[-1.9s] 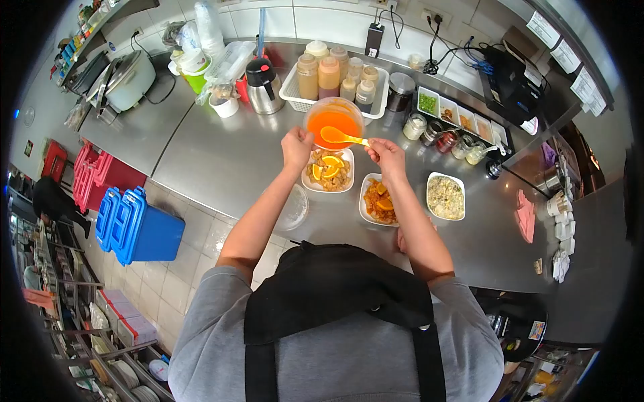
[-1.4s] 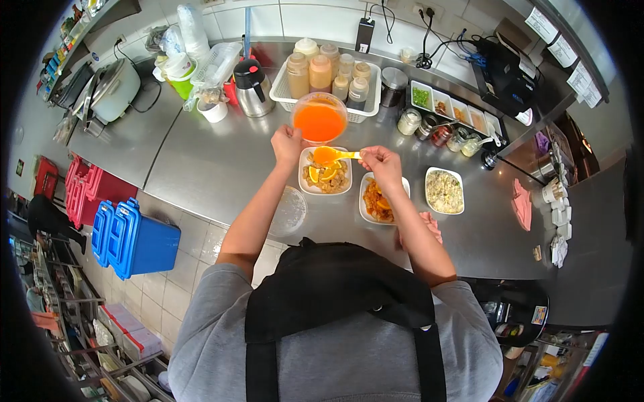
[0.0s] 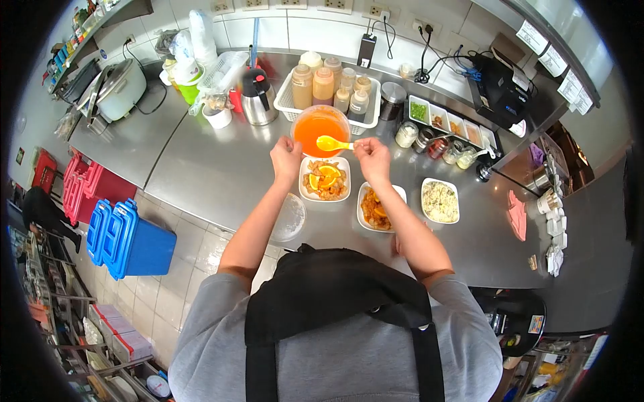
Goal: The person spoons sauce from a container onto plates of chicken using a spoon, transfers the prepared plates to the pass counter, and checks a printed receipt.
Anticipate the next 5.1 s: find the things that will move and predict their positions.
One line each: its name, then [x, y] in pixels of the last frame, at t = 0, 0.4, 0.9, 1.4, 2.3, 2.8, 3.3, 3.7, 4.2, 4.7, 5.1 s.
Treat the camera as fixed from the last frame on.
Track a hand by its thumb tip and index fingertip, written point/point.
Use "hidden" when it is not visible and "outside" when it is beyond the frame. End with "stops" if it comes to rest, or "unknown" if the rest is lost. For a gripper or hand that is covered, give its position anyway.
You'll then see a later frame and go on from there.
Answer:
clear tub of orange sauce: [321, 132] [320, 132] [310, 130] [299, 128] [307, 131] [323, 132] [308, 130] [284, 131] [285, 131] [288, 129] [300, 131]
yellow plastic spoon: [334, 144] [327, 146] [327, 158] [321, 174] [356, 162] [336, 143] [332, 142] [332, 164] [326, 156] [345, 153] [355, 151]
left hand: [297, 142]/[294, 149] [296, 142]/[292, 148] [289, 140]/[286, 147] [277, 139]/[274, 147] [285, 141]/[282, 148] [299, 141]/[295, 149] [286, 141]/[283, 149] [264, 143]/[262, 151] [264, 144]/[264, 151] [266, 143]/[266, 149] [277, 142]/[275, 150]
right hand: [357, 144]/[357, 144] [356, 146]/[354, 147] [356, 154]/[354, 155] [343, 169]/[344, 169] [387, 165]/[384, 165] [358, 142]/[359, 142] [360, 143]/[359, 143] [357, 160]/[356, 161] [346, 152]/[347, 152] [363, 152]/[364, 150] [383, 154]/[381, 156]

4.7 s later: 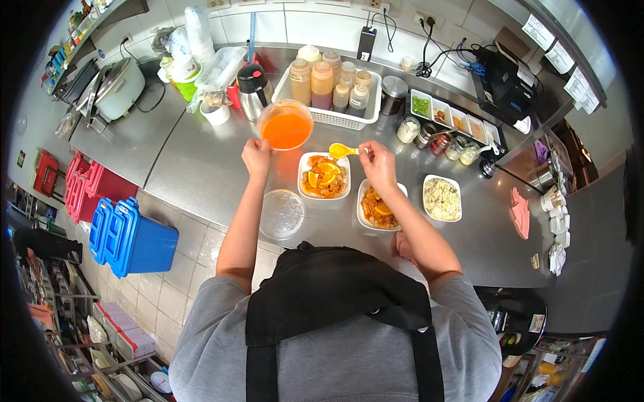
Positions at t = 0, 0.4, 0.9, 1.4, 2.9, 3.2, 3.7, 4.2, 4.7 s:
clear tub of orange sauce: [286, 126] [298, 128] [319, 127] [308, 127] [295, 125] [301, 128] [323, 126] [311, 125] [290, 128]
yellow plastic spoon: [344, 151] [354, 148] [335, 138] [336, 144] [358, 166] [355, 154] [338, 139] [337, 137] [354, 163]
left hand: [264, 141]/[263, 147] [275, 140]/[272, 147] [294, 136]/[289, 144] [285, 138]/[281, 146] [272, 137]/[270, 146] [278, 140]/[275, 148] [297, 136]/[294, 144] [288, 134]/[285, 142] [269, 140]/[265, 149]
right hand: [362, 150]/[364, 148] [383, 151]/[381, 153] [356, 139]/[359, 137] [367, 144]/[365, 145] [376, 168]/[378, 165] [384, 153]/[383, 154] [355, 136]/[356, 135] [369, 137]/[366, 139] [376, 159]/[377, 159]

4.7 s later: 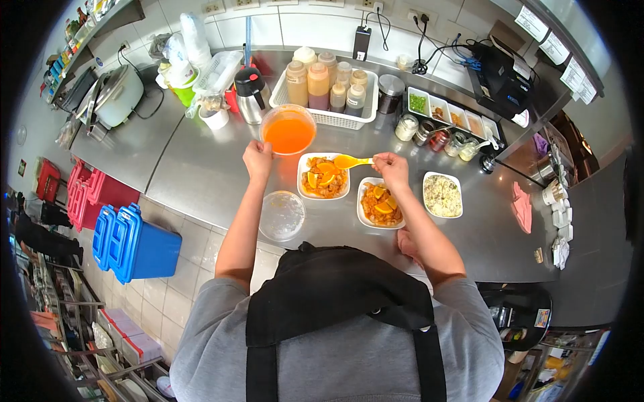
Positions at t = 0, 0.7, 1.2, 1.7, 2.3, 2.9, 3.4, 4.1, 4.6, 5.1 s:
clear tub of orange sauce: [288, 130] [294, 128] [293, 129] [298, 130] [314, 129] [293, 131] [303, 129] [299, 130] [277, 132] [277, 132]
yellow plastic spoon: [352, 162] [354, 172] [346, 167] [339, 140] [328, 140] [349, 168] [338, 139] [329, 137] [327, 156] [319, 153]
left hand: [267, 142]/[264, 151] [272, 141]/[270, 149] [271, 143]/[270, 151] [275, 143]/[272, 151] [291, 141]/[286, 148] [272, 145]/[269, 154] [282, 142]/[279, 151] [278, 143]/[275, 150] [257, 147]/[256, 155] [257, 148]/[256, 156]
right hand: [375, 157]/[375, 158] [378, 166]/[378, 166] [369, 164]/[370, 163] [371, 141]/[371, 140] [360, 138]/[357, 139] [369, 162]/[371, 162] [372, 139]/[369, 140] [360, 137]/[357, 137] [348, 148]/[350, 148] [337, 144]/[339, 142]

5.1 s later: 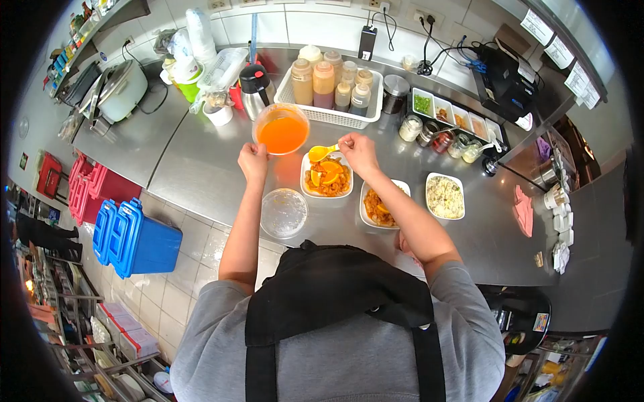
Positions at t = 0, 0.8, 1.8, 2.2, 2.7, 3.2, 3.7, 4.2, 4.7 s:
clear tub of orange sauce: [281, 130] [300, 130] [270, 139] [276, 136] [282, 137] [281, 136] [266, 157] stops
yellow plastic spoon: [323, 152] [327, 128] [320, 163] [335, 142] [329, 129] [300, 143] [277, 152] stops
clear round plastic lid: [284, 213] [284, 213] [284, 213] [284, 213] [284, 213] [284, 213] [281, 214] [282, 214] [271, 219]
left hand: [261, 145]/[259, 152] [277, 144]/[274, 151] [252, 153]/[252, 161] [258, 150]/[257, 159] [264, 149]/[262, 157] [262, 149]/[261, 157] [249, 167]/[249, 173] [260, 212]/[254, 213] [249, 216]/[244, 218]
right hand: [341, 142]/[343, 141] [353, 124]/[353, 122] [340, 155]/[341, 154] [357, 142]/[357, 141] [357, 131]/[358, 128] [308, 138]/[310, 132] [304, 242]/[302, 237] [289, 196]/[279, 184] [448, 151]/[442, 141]

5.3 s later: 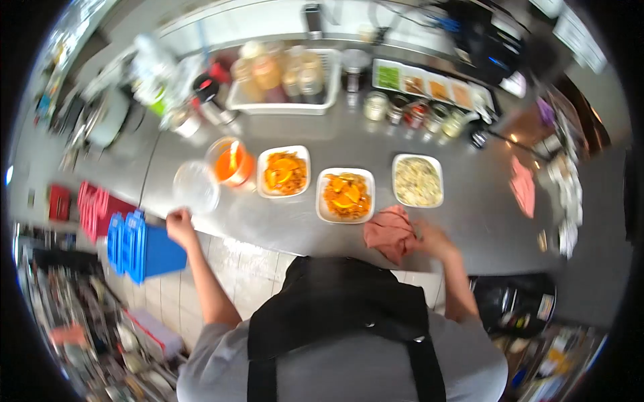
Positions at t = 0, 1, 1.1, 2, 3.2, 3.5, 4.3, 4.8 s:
clear round plastic lid: [196, 188] [224, 156] stops
white plate of orange chicken: [345, 195] [345, 195] [345, 195] [345, 195] [342, 243] [343, 243] [349, 232] [385, 250]
pink cloth: [391, 233] [369, 231] [370, 232] [378, 244] [395, 226] stops
left hand: [184, 210]/[181, 213] [240, 169]/[232, 147] [241, 170]/[234, 148] [295, 223]/[301, 215] [312, 238]/[321, 233] [314, 236]/[323, 229] [320, 227]/[329, 221] [305, 216]/[313, 214]
right hand: [408, 244]/[414, 221] [388, 240]/[390, 231] [384, 247]/[387, 235] [383, 258]/[391, 258] [364, 226]/[366, 225] [357, 227]/[362, 224] [363, 263]/[361, 253] [382, 279]/[385, 268]

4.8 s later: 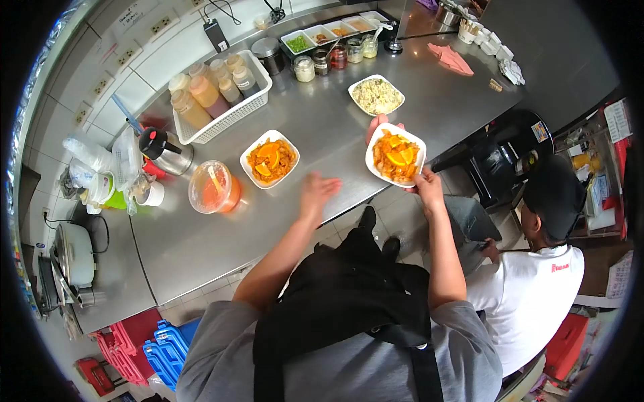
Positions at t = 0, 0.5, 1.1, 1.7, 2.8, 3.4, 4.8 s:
white plate of orange chicken: [270, 159] [269, 160] [292, 167] [427, 110] [430, 91] [445, 60] [450, 69]
white plate of orange chicken: [395, 156] [432, 144] [455, 134] [468, 92] [470, 55] [458, 31] [448, 17]
left hand: [317, 172]/[320, 172] [263, 184]/[265, 180] [281, 189]/[277, 182] [416, 127]/[408, 116] [420, 101]/[414, 97] [445, 71]/[438, 68] [455, 81]/[448, 80]
right hand: [413, 175]/[408, 168] [447, 165]/[442, 160] [465, 153]/[462, 151] [478, 107]/[475, 106] [479, 69]/[475, 70] [462, 42]/[459, 42] [491, 74]/[487, 68]

